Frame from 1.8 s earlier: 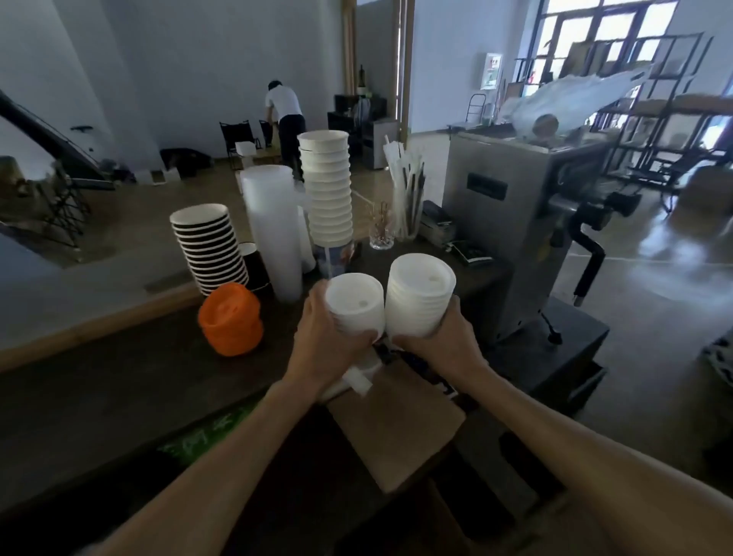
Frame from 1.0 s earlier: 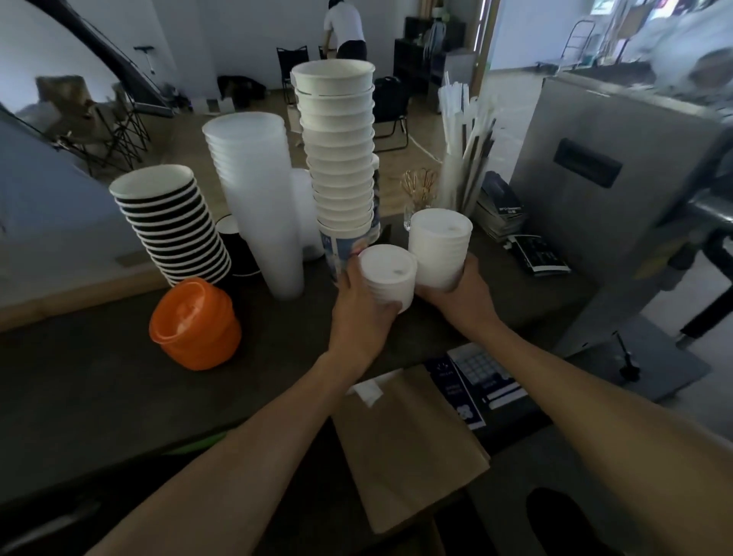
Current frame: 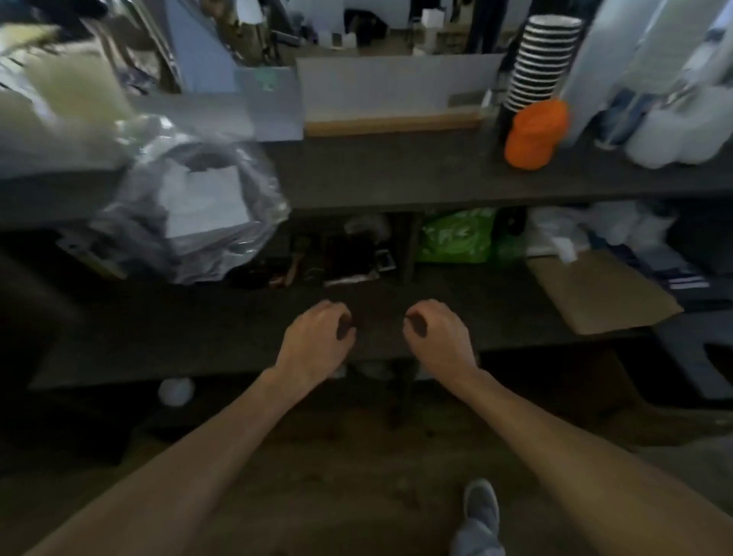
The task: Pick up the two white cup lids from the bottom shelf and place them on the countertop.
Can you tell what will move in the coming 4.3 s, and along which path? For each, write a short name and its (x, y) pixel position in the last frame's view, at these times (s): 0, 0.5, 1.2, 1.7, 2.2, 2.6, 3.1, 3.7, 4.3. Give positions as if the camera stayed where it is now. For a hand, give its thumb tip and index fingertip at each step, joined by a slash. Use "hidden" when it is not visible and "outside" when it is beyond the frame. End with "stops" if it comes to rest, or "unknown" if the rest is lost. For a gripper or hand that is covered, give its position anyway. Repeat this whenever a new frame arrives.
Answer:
white cup lid: (175, 392) (175, 392) (177, 391) (200, 378) (288, 368) (289, 369) (294, 339) (290, 346) (300, 397)
white cup lid: hidden hidden (326, 371) (326, 371) (333, 364) (331, 356) (324, 337) (319, 344) (340, 412)
white cup lid: hidden hidden (311, 347) (311, 347) (311, 347) (311, 347) (312, 348) (306, 353) (316, 419)
left hand: (355, 328)/(353, 319) (203, 408)/(203, 399) (190, 405)/(166, 382) (209, 394)/(188, 372) (299, 380)/(276, 351) (285, 368)/(275, 359) (290, 345)/(288, 341) (294, 354)/(295, 349) (301, 411)/(304, 401)
right hand: (407, 322)/(408, 317) (237, 396)/(238, 393) (198, 403)/(201, 392) (250, 382)/(253, 372) (336, 362)/(359, 359) (335, 357)/(344, 356) (328, 337)/(332, 335) (320, 344)/(328, 341) (335, 410)/(356, 414)

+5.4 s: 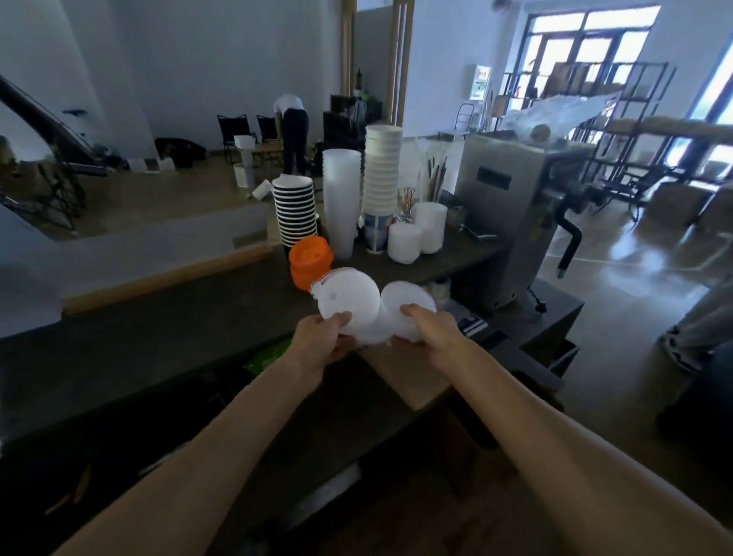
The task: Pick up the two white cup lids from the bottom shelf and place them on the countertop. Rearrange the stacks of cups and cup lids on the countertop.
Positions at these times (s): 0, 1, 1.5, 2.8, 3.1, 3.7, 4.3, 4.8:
white cup lid: (348, 299) (354, 258) (353, 285) stops
white cup lid: (407, 308) (393, 263) (394, 270) stops
white cup lid: (374, 330) (371, 257) (364, 261) stops
left hand: (350, 313)/(344, 312) (362, 254)/(353, 253) (362, 275)/(361, 292) (305, 224)/(293, 217) (313, 158)/(296, 143) (403, 122)/(392, 102) (408, 142)/(395, 122) (406, 142)/(394, 125)
right hand: (396, 306)/(419, 312) (401, 255)/(399, 264) (404, 268)/(403, 270) (356, 204)/(347, 193) (351, 145)/(344, 132) (398, 138)/(408, 112) (384, 218)/(378, 194) (385, 215)/(377, 196)

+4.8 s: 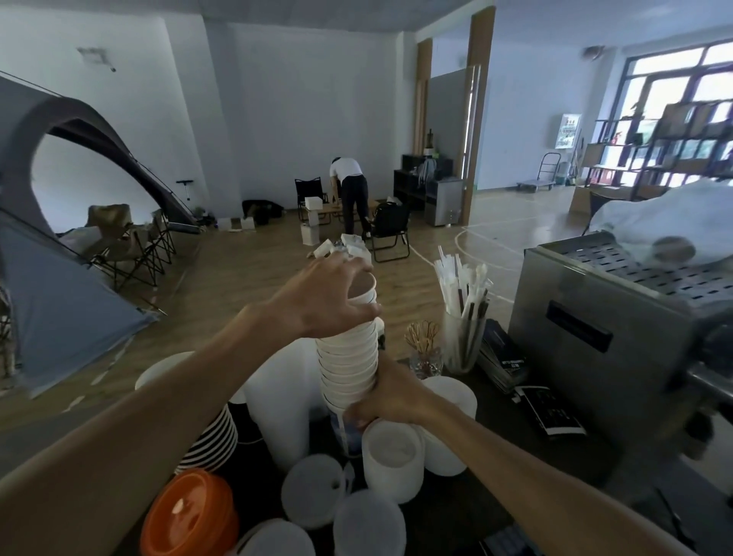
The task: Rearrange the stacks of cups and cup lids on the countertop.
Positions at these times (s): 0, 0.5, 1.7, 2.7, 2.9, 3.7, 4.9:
stack of printed white paper cups: (348, 353) (369, 253) (371, 156) (371, 295) (370, 295) (363, 303) (350, 307)
stack of translucent plastic cups: (282, 399) (282, 399) (282, 399) (282, 399) (282, 399) (282, 399) (272, 388)
left hand: (384, 305)/(373, 265) (374, 206)/(360, 149) (397, 276)/(345, 244) (388, 368)/(352, 340) (386, 369)/(350, 341) (371, 356)/(347, 311) (308, 429)/(266, 411)
right hand: (348, 424)/(350, 371) (372, 321)/(396, 254) (347, 118)/(370, 106) (348, 282)/(371, 257) (343, 280)/(371, 258) (342, 254)/(372, 224) (241, 373)/(239, 308)

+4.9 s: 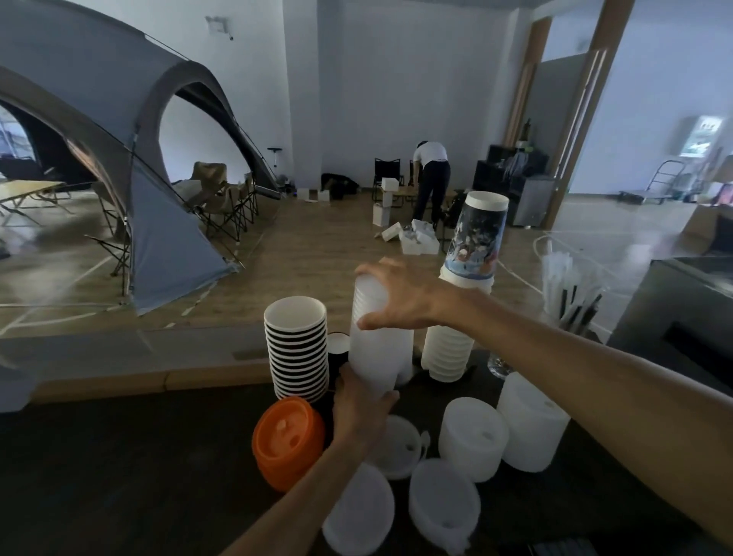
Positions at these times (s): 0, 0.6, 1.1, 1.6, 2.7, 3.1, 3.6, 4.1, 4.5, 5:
stack of translucent plastic cups: (374, 344) (398, 201) (348, 200) (342, 188) (403, 298) (399, 303) (381, 299) stops
stack of black paper cups: (298, 354) (298, 354) (298, 354) (298, 354) (298, 354) (298, 354) (298, 354) (294, 360) (297, 349) (288, 305)
left hand: (395, 391)/(357, 365) (414, 267)/(376, 249) (338, 201)/(339, 184) (329, 171)/(322, 144) (430, 259)/(412, 224) (427, 267)/(407, 229) (268, 264)/(275, 237) (281, 405)/(290, 374) (288, 403)/(298, 368) (269, 359)/(271, 319)
right hand: (355, 324)/(356, 266) (393, 106)/(405, 94) (412, 199)/(400, 118) (375, 226)/(403, 171) (381, 350)/(415, 337) (379, 357)/(410, 342) (300, 320)/(320, 283) (260, 339)/(287, 282) (274, 320)/(301, 279) (271, 252)/(303, 225)

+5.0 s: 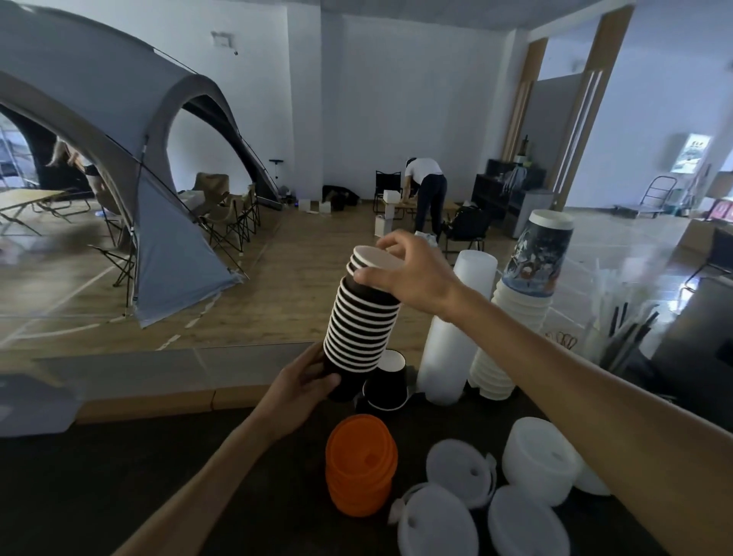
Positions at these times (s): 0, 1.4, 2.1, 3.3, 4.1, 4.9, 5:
stack of black paper cups: (362, 323) (397, 303) (392, 342) stops
stack of orange lids: (361, 453) (361, 453) (361, 453) (361, 453) (357, 452) (345, 431) (347, 430)
left hand: (337, 379)/(333, 337) (420, 276)/(400, 237) (413, 313)/(394, 277) (347, 440)/(336, 370) (379, 485)/(337, 412) (325, 441)/(309, 411) (330, 441)/(315, 410)
right hand: (353, 270)/(375, 242) (370, 359)/(395, 341) (374, 391)/(397, 370) (390, 445)/(381, 388) (365, 494)/(370, 409) (348, 477)/(366, 393) (342, 479)/(361, 391)

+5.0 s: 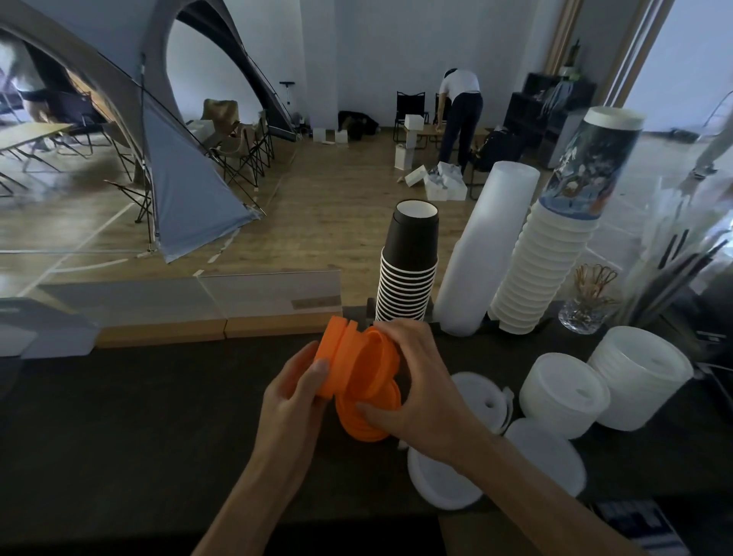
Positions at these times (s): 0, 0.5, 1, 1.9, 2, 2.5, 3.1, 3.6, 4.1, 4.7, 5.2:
stack of orange lids: (356, 361) (358, 357) (368, 353) (375, 363) (373, 364) (377, 368) (332, 351) (303, 376) (295, 379) (279, 376) (339, 384)
stack of orange lids: (369, 417) (369, 417) (369, 417) (369, 417) (369, 417) (369, 417) (369, 417) (355, 389) (362, 360) (373, 369) (371, 370)
left hand: (336, 372)/(323, 340) (357, 389)/(337, 333) (365, 376)/(346, 321) (364, 388)/(353, 315) (369, 390)/(355, 311) (379, 389)/(364, 313) (347, 354)/(335, 306) (320, 383)/(300, 326) (299, 379)/(294, 336) (270, 363)/(277, 337) (348, 352)/(328, 344)
right hand: (350, 408)/(371, 322) (353, 402)/(365, 311) (365, 387)/(370, 309) (380, 398)/(368, 316) (372, 398)/(360, 314) (375, 408)/(366, 318) (368, 383)/(375, 302) (361, 429)/(357, 358) (358, 404)/(371, 319) (370, 416)/(381, 327) (366, 418)/(355, 334)

